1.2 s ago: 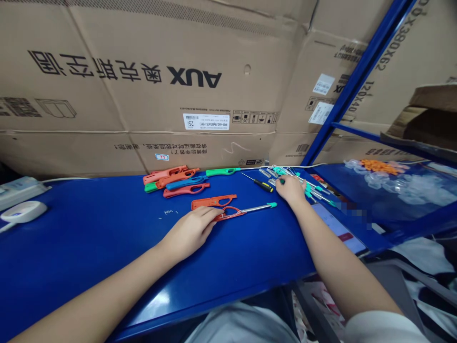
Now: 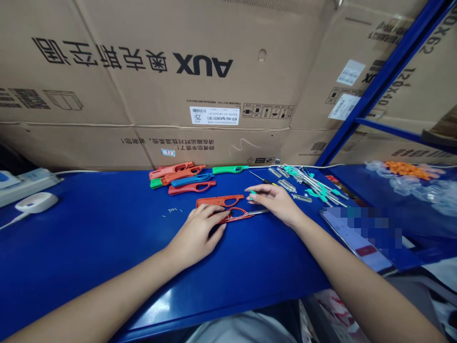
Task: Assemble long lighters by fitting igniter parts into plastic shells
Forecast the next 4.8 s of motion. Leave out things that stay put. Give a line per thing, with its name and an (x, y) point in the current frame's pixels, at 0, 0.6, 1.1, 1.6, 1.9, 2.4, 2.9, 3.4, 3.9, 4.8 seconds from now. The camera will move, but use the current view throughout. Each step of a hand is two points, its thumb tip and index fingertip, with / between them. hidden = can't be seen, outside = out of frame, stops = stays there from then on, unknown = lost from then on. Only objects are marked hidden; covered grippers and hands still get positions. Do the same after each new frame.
teal plastic trigger: (253, 193) (251, 200) (238, 215) (236, 214) (239, 215) (239, 217) (238, 219) (234, 220) (232, 219) (226, 225)
teal nozzle tip: hidden hidden hidden (284, 208) hidden hidden hidden (286, 213) (281, 207) (270, 205)
left hand: (224, 224)/(233, 214) (221, 225)/(229, 215) (220, 224)/(228, 218) (221, 227)/(228, 219) stops
right hand: (249, 197)/(246, 191) (246, 202)/(254, 198) (243, 214)/(245, 215) (244, 215)/(242, 217) (248, 215)/(246, 218) (250, 216)/(245, 218) (244, 219)/(244, 221) (242, 220)/(238, 225) (240, 219)/(239, 224) (239, 226)/(235, 226)

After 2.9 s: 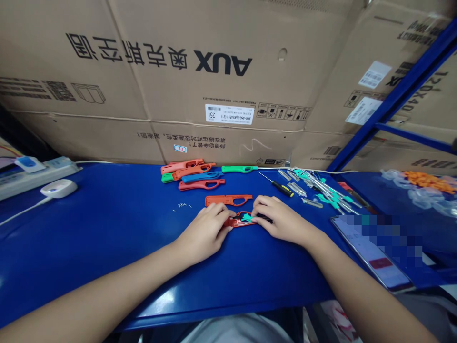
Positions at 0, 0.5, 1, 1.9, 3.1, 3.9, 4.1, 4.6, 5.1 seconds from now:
teal plastic trigger: (246, 218) (242, 219) (240, 218) (234, 223) (235, 224) (235, 224) (235, 222) (233, 222) (242, 222)
clear fuel cartridge: hidden hidden hidden hidden hidden hidden hidden (305, 203) (256, 205)
teal nozzle tip: hidden (297, 216) (291, 209) (280, 207) (278, 205) (280, 205) (280, 206) (280, 206) (285, 208)
left hand: (229, 226)/(237, 219) (229, 227)/(237, 220) (229, 227)/(237, 219) (231, 220)/(234, 220) (231, 219)/(238, 214) (231, 218)/(238, 213) (230, 218)/(238, 212) (220, 232)/(222, 224) (235, 233)/(241, 217)
right hand: (252, 219)/(252, 221) (250, 220)/(246, 225) (249, 219)/(246, 224) (247, 226)/(243, 225) (244, 226)/(244, 224) (252, 229)/(245, 229) (265, 208)/(254, 206) (306, 203)/(305, 201) (259, 206)/(259, 201)

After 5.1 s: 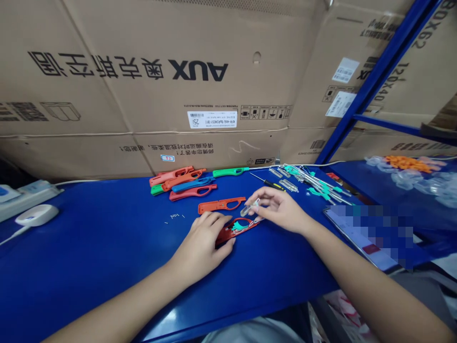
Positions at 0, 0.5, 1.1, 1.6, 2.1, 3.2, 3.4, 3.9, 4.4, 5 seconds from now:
clear fuel cartridge: (249, 208) (233, 229) (224, 224) (227, 231) (230, 224) stops
teal nozzle tip: (278, 207) (284, 209) (283, 209) (287, 209) (290, 209) (289, 209) (290, 209) (289, 208) (287, 207) (285, 206)
left hand: (232, 238)/(236, 222) (233, 235)/(238, 224) (226, 228)/(229, 222) (232, 232)/(234, 230) (230, 227)/(237, 222) (230, 229)/(239, 223) stops
right hand: (251, 209)/(251, 204) (238, 230)/(234, 224) (240, 230)/(240, 231) (242, 221)/(244, 221) (243, 222)/(244, 223) (244, 223)/(245, 224) (244, 223)/(245, 224) stops

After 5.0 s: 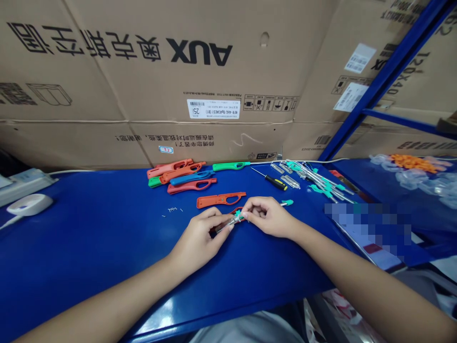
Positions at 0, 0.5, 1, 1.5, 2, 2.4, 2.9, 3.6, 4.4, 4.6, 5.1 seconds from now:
teal nozzle tip: (287, 203) (287, 202) (289, 204) (288, 204) (288, 204) (291, 205) (292, 205) (295, 209) stops
left hand: (232, 226)/(239, 220) (233, 225)/(240, 220) (233, 225)/(239, 217) (233, 223)/(239, 217) (233, 226)/(239, 219) (232, 224)/(239, 215) (232, 224)/(238, 215) (225, 220)/(231, 213) (218, 216)/(221, 219) (220, 217)/(222, 218) (224, 220)/(228, 217)
right hand: (242, 215)/(244, 218) (241, 215)/(244, 218) (241, 214)/(243, 217) (240, 214)/(243, 217) (240, 218)/(243, 219) (241, 214)/(243, 219) (242, 214)/(241, 217) (246, 210)/(241, 207) (242, 236)/(227, 218) (242, 233)/(228, 217) (243, 222)/(235, 212)

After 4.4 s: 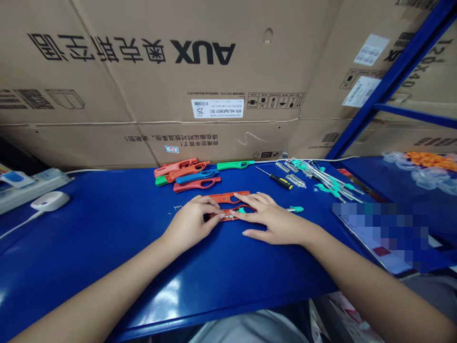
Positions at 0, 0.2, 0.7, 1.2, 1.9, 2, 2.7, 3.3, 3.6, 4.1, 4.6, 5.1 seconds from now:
left hand: (222, 215)/(225, 217) (224, 215)/(226, 217) (227, 219)/(232, 215) (225, 216)/(231, 218) (222, 218)/(231, 217) (222, 219)/(230, 218) (222, 219)/(225, 216) (224, 219)/(225, 216) (224, 219)/(225, 216) (224, 217)/(225, 214) (224, 214)/(225, 212) (223, 211)/(223, 208)
right hand: (246, 235)/(231, 217) (246, 231)/(232, 216) (247, 220)/(238, 211) (247, 220)/(238, 211) (255, 213)/(242, 208) (255, 212)/(242, 209) (261, 208)/(249, 204) (262, 210)/(250, 203) (261, 204)/(253, 199) (264, 211)/(269, 212) (261, 209)/(262, 211) (261, 204)/(256, 205)

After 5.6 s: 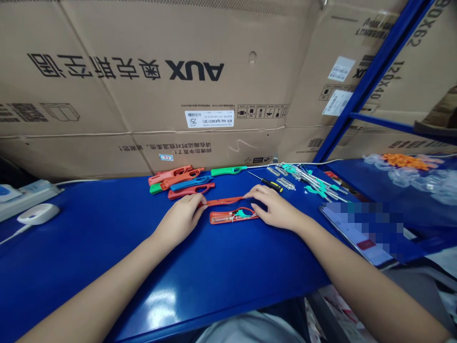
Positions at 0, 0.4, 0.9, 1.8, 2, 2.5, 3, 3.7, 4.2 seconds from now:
orange shell cover half: (223, 201) (231, 209) (232, 215) (230, 216) (230, 217) (232, 217) (229, 213) (231, 220) (232, 219)
left hand: (206, 206)/(206, 208) (216, 205)/(216, 209) (222, 222)/(223, 214) (223, 224)/(223, 215) (221, 226)/(222, 216) (218, 223)/(223, 219) (217, 222)/(218, 220) (228, 229)/(229, 229) (226, 224)/(226, 225)
right hand: (253, 205)/(242, 199) (245, 214)/(238, 199) (246, 221)/(240, 209) (245, 221)/(239, 210) (245, 221)/(238, 210) (242, 220)/(235, 218) (246, 215)/(243, 213) (238, 227)/(233, 223) (240, 225)/(242, 226)

